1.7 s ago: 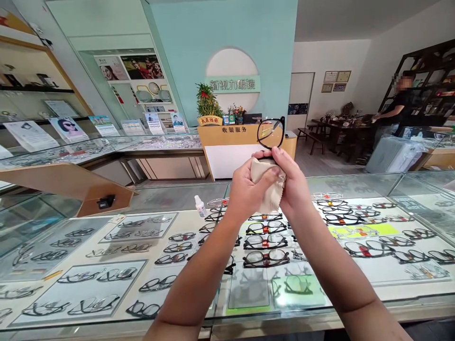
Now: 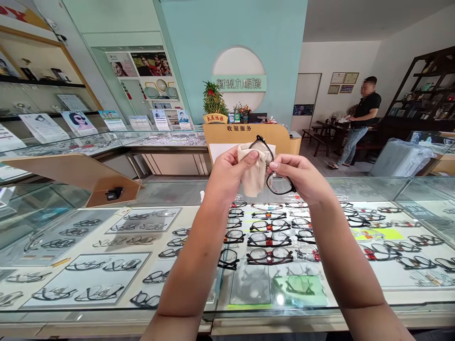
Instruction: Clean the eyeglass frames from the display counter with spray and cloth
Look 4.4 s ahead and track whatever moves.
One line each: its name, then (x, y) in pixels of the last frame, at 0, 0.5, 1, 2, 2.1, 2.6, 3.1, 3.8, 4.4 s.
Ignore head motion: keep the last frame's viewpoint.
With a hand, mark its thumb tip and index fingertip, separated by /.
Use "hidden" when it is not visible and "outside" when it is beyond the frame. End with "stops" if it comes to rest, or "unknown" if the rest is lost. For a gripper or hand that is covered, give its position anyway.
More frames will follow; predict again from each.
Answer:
black eyeglasses with yellow tag: (271, 166) (268, 169) (271, 171) (272, 171) (273, 168) (281, 163) (282, 164) (264, 138) (270, 136)
beige cleaning cloth: (252, 170) (254, 174) (258, 173) (257, 171) (251, 167) (243, 157) (243, 160) (219, 159) (225, 160)
left hand: (262, 153)/(257, 153) (254, 143)/(256, 159) (266, 151)/(260, 160) (246, 142)/(253, 158) (237, 139)/(247, 150) (275, 177)/(262, 134) (279, 179)/(261, 136) (262, 156)/(226, 127) (259, 157)/(236, 131)
right hand: (269, 163)/(273, 174) (263, 171)/(265, 178) (267, 169)/(266, 175) (266, 166)/(267, 176) (271, 161)/(271, 173) (283, 158)/(282, 175) (286, 159)/(285, 169) (287, 159)/(301, 125) (294, 155)/(302, 126)

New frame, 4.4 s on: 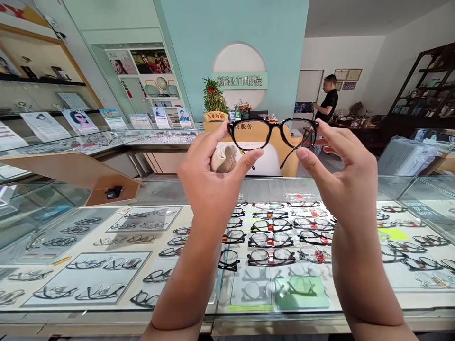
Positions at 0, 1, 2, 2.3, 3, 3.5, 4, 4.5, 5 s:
black eyeglasses with yellow tag: (274, 132) (276, 136) (272, 140) (272, 141) (273, 140) (276, 133) (273, 133) stops
beige cleaning cloth: (225, 158) (227, 157) (234, 163) (234, 163) (233, 160) (234, 158) (237, 158) (240, 159) (237, 166)
left hand: (261, 155)/(236, 126) (261, 153)/(237, 130) (274, 156)/(242, 129) (272, 156)/(242, 131) (271, 155)/(239, 128) (265, 152)/(242, 126) (262, 149)/(236, 117) (267, 149)/(242, 123) (274, 154)/(226, 119)
right hand: (300, 152)/(309, 120) (298, 155)/(308, 129) (288, 152)/(289, 140) (287, 153)/(288, 141) (287, 152)/(290, 141) (288, 151)/(314, 114) (287, 156)/(324, 105) (288, 154)/(321, 98) (312, 141)/(310, 123)

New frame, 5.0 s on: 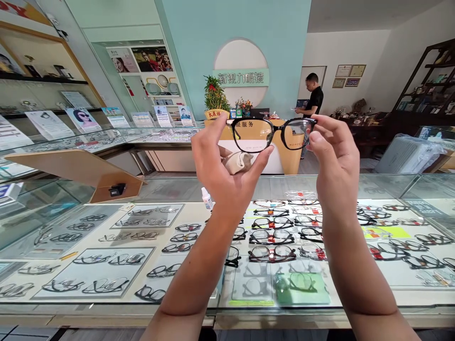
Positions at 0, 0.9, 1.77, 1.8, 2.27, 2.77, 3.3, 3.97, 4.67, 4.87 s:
black eyeglasses with yellow tag: (274, 133) (279, 135) (280, 136) (281, 136) (281, 136) (279, 138) (280, 141) (276, 133) (281, 128) (276, 131)
beige cleaning cloth: (237, 163) (238, 159) (240, 160) (240, 160) (240, 154) (240, 162) (245, 166) (256, 180) (260, 181) (224, 165)
left hand: (274, 152)/(226, 116) (273, 153)/(233, 117) (276, 153)/(238, 122) (275, 152)/(239, 122) (274, 150)/(245, 121) (270, 149)/(235, 122) (286, 161)/(230, 120) (258, 132)/(271, 151) (263, 135)/(269, 156) (201, 115)/(220, 137)
right hand: (313, 138)/(311, 120) (332, 127)/(324, 127) (334, 124)/(324, 138) (333, 124)/(324, 138) (334, 126)/(326, 133) (328, 128)/(320, 138) (315, 131)/(311, 139) (282, 154)/(278, 144) (285, 153)/(283, 149) (283, 150)/(282, 150)

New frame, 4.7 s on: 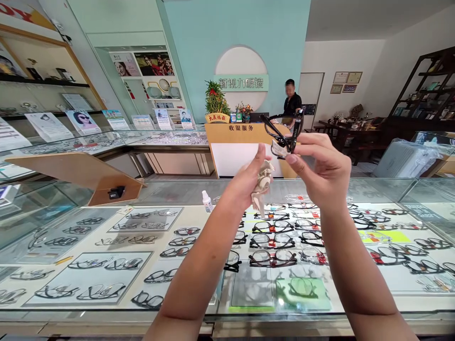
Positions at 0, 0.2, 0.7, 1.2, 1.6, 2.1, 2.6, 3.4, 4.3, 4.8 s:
black eyeglasses with yellow tag: (284, 134) (279, 136) (263, 178) (261, 196) (262, 202) (267, 205) stops
beige cleaning cloth: (262, 185) (227, 168) (161, 165) (142, 168) (147, 168) (182, 217) (226, 249) (212, 254) (254, 211) (253, 210)
black eyeglasses with red tag: (232, 260) (232, 260) (232, 260) (232, 260) (232, 260) (232, 260) (232, 260) (227, 256) (268, 196) (270, 195)
left hand: (265, 140)/(271, 160) (206, 120)/(223, 141) (88, 120)/(142, 139) (41, 113)/(117, 140) (62, 115)/(122, 140) (149, 140)/(173, 180) (248, 249)/(244, 256) (222, 269)/(221, 265) (269, 207)/(267, 201) (270, 209)/(266, 199)
right hand: (287, 157)/(285, 154) (285, 154)/(284, 155) (265, 185)/(264, 183) (265, 199)/(268, 201) (267, 202)/(268, 205) (280, 230)/(279, 234) (292, 250)/(289, 254) (299, 253)/(295, 251) (273, 206)/(275, 212) (280, 200)/(279, 205)

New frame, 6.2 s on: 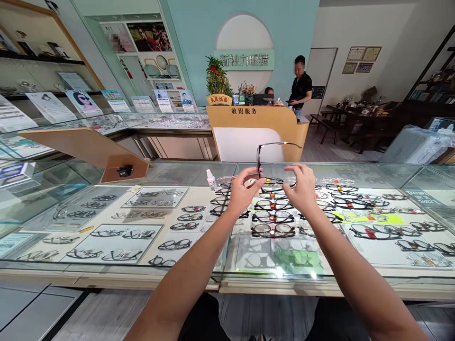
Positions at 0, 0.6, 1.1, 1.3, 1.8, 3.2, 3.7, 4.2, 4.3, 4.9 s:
beige cleaning cloth: (250, 183) (253, 187) (231, 186) (225, 186) (235, 181) (241, 181) (243, 183) (242, 180) (229, 174) hidden
black eyeglasses with red tag: (264, 168) (277, 176) (281, 174) (281, 174) (282, 173) (270, 180) (267, 184) (276, 177) stops
small white spray bottle: (211, 179) (211, 179) (211, 179) (209, 176) (230, 166) (248, 179) (250, 181) (250, 178) (235, 167) (202, 174)
left hand: (266, 178)/(259, 172) (269, 183)/(248, 163) unknown
right hand: (285, 183)/(283, 171) (273, 181)/(271, 185) (275, 179)/(273, 182) (276, 179)/(273, 182) (277, 178)/(276, 184) (272, 184)/(262, 188) (270, 187)/(259, 191) (278, 178)/(267, 182) stops

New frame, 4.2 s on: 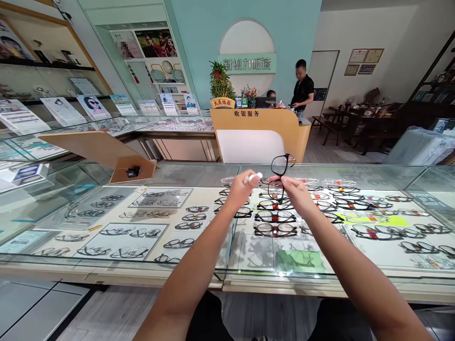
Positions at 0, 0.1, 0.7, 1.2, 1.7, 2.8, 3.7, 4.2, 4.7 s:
beige cleaning cloth: (246, 180) (233, 174) hidden hidden (210, 170) (260, 190) (265, 193) (271, 195) (270, 196)
small white spray bottle: (254, 178) (240, 168) (207, 175) (211, 178) hidden (215, 178) stops
left hand: (260, 176)/(255, 184) (247, 169)/(243, 174) (216, 178)/(210, 179) (219, 182)/(213, 180) (206, 164)/(197, 162) (264, 175)/(256, 174) (272, 182)/(263, 176) (277, 189)/(274, 178) (280, 193)/(278, 183)

